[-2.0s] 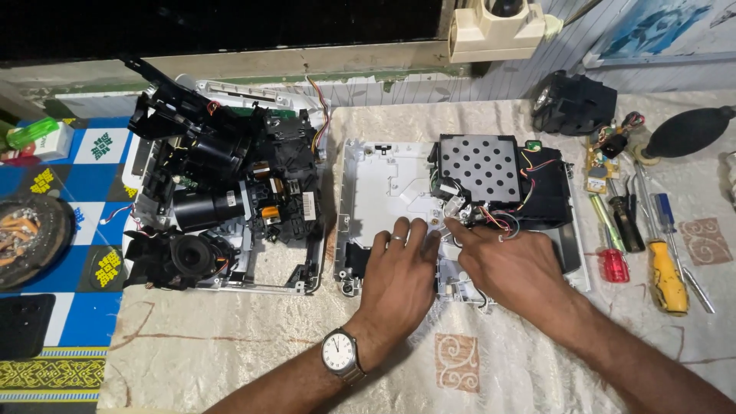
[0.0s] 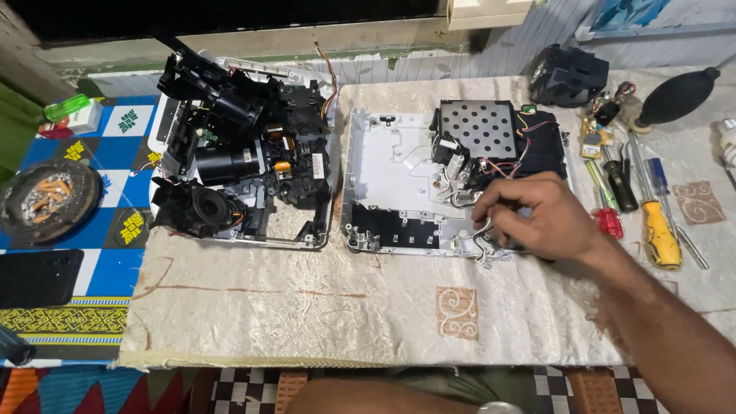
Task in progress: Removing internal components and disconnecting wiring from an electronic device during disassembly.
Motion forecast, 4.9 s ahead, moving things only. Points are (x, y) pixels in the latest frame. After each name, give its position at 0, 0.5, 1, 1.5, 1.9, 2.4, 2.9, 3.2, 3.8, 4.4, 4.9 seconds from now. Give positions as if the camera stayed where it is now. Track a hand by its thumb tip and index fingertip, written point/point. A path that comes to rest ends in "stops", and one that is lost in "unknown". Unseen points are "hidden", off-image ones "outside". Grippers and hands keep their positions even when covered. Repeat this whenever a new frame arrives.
black and white wire bundle: (478, 221) (476, 216) (474, 208) (474, 203) (473, 204) (469, 205) (466, 204) (464, 203) (458, 203) stops
right hand: (493, 214)/(478, 226) (503, 230)/(483, 230) (495, 219)/(477, 215) (491, 218)/(477, 216) (486, 217)/(472, 216) (483, 219)/(468, 215) (482, 217)/(468, 211) (481, 212)/(465, 205) (466, 209)/(454, 191) (464, 206)/(454, 188) (464, 208)/(455, 196)

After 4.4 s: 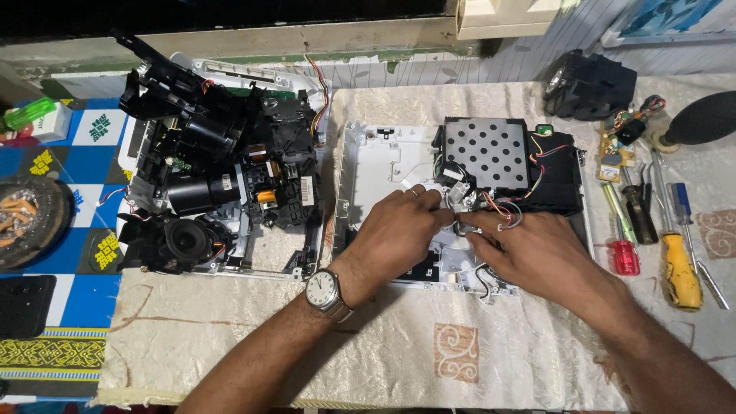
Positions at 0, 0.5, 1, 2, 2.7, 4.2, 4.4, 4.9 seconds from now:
left hand: (420, 226)/(449, 222) (441, 220)/(439, 228) (437, 225)/(435, 227) (431, 233)/(430, 237) (434, 227)/(436, 228) (438, 213)/(438, 205) (440, 216)/(439, 208) (435, 214)/(434, 194)

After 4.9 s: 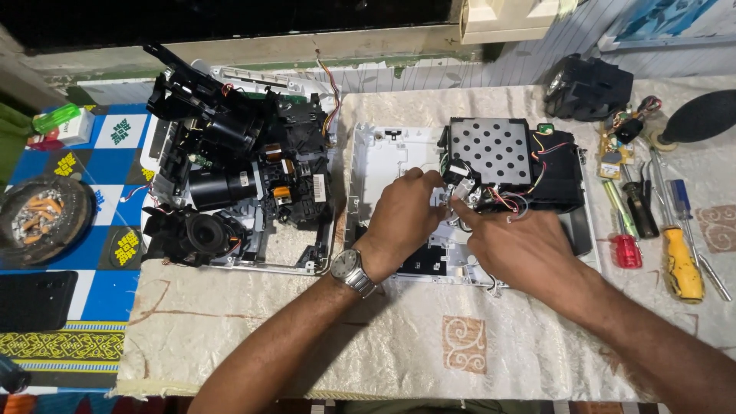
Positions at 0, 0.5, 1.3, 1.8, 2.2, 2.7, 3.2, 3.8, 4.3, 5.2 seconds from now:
black and white wire bundle: (461, 222) (459, 222) (457, 221) (457, 220) (460, 221) (458, 220) (461, 223) (464, 222) (469, 225) (491, 229)
left hand: (440, 208)/(438, 189) (442, 211)/(443, 191) (428, 167)/(429, 168) (430, 159)/(439, 164) (434, 159)/(438, 155) (423, 167)/(432, 179) (439, 207)/(447, 214) (428, 207)/(446, 215) (444, 219)/(449, 213) (434, 229)/(451, 227)
right hand: (482, 241)/(460, 211) (477, 246)/(457, 204) (467, 243)/(452, 192) (467, 243)/(451, 193) (465, 244)/(452, 192) (476, 242)/(460, 201) (471, 243)/(460, 204) (484, 237)/(464, 202) (488, 234)/(465, 209) (507, 236)/(521, 239)

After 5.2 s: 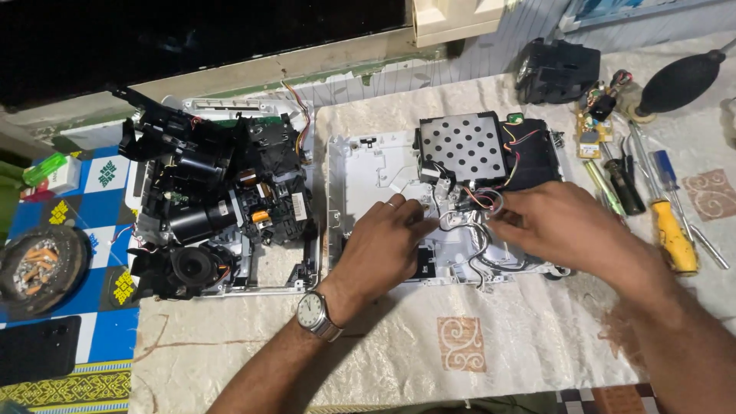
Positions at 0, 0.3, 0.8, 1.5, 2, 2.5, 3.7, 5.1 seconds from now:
black and white wire bundle: (471, 227) (465, 225) (466, 223) (458, 222) (456, 225) (453, 223) (454, 220) (449, 223)
left hand: (415, 233)/(432, 229) (426, 237)/(435, 236) (421, 242)/(443, 230) (420, 234)/(445, 232) (414, 233)/(438, 235) (413, 245)/(439, 237) (410, 242)/(436, 236) (416, 252)/(435, 239)
right hand: (489, 232)/(504, 232) (469, 229)/(500, 247) (479, 225)/(481, 217) (478, 223)/(486, 227) (468, 230)/(480, 230) (463, 222)/(490, 229) (467, 232)/(477, 227) (477, 250)/(465, 232)

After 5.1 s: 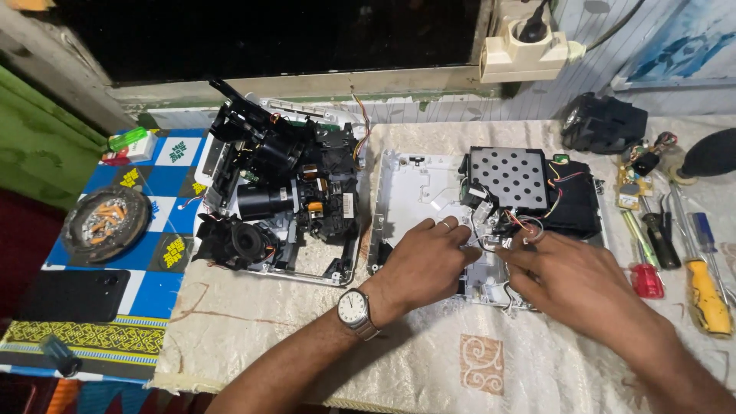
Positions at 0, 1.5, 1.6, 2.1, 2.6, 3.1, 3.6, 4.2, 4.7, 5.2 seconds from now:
black blower fan and bracket assembly: (256, 132) (256, 132) (256, 132) (256, 132) (256, 132) (268, 123) (265, 113) (426, 187) (450, 230) (466, 257)
left hand: (452, 266)/(472, 258) (409, 216)/(424, 208) (409, 219)/(423, 213) (412, 229)/(423, 217) (324, 168)/(290, 119) (288, 168)/(262, 122) (266, 168)/(253, 118) (366, 225)/(382, 179) (363, 237)/(411, 201) (390, 225)/(457, 208)
right hand: (512, 274)/(501, 256) (492, 267)/(510, 275) (492, 267)/(511, 276) (491, 275)/(513, 276) (489, 275)/(513, 278) (490, 273)/(515, 276) (489, 272)/(514, 275) (548, 267)/(543, 265) (555, 240)/(572, 176) (533, 253)/(521, 228)

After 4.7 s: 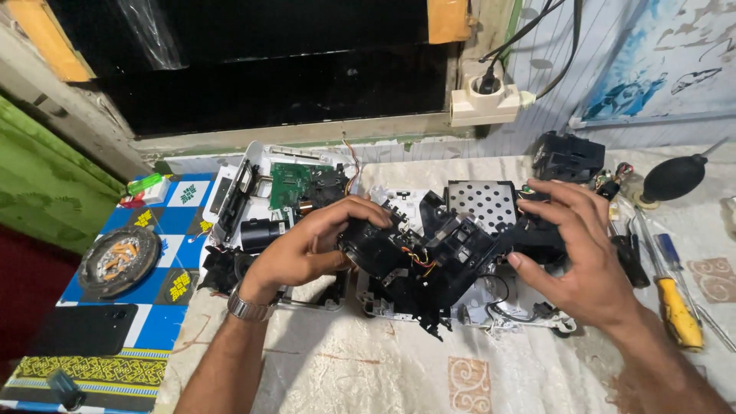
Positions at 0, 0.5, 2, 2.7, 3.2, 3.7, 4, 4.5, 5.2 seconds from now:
black blower fan and bracket assembly: (423, 253) (441, 278) (446, 250) (440, 246) (448, 250) (447, 251) (449, 252) (450, 255) (386, 235)
left hand: (343, 259)/(381, 226) (366, 248)/(422, 231) (410, 264)/(396, 210) (406, 252)/(387, 205) (421, 266)/(397, 209) (420, 266)/(396, 210) (423, 268)/(399, 210) (424, 271)/(403, 212) (360, 228)/(348, 189)
right hand: (514, 258)/(522, 201) (499, 271)/(490, 251) (498, 292)/(484, 262) (491, 261)/(499, 245) (477, 256)/(499, 251) (471, 253)/(473, 243) (469, 254)/(468, 242) (469, 254)/(468, 244) (505, 248)/(493, 244)

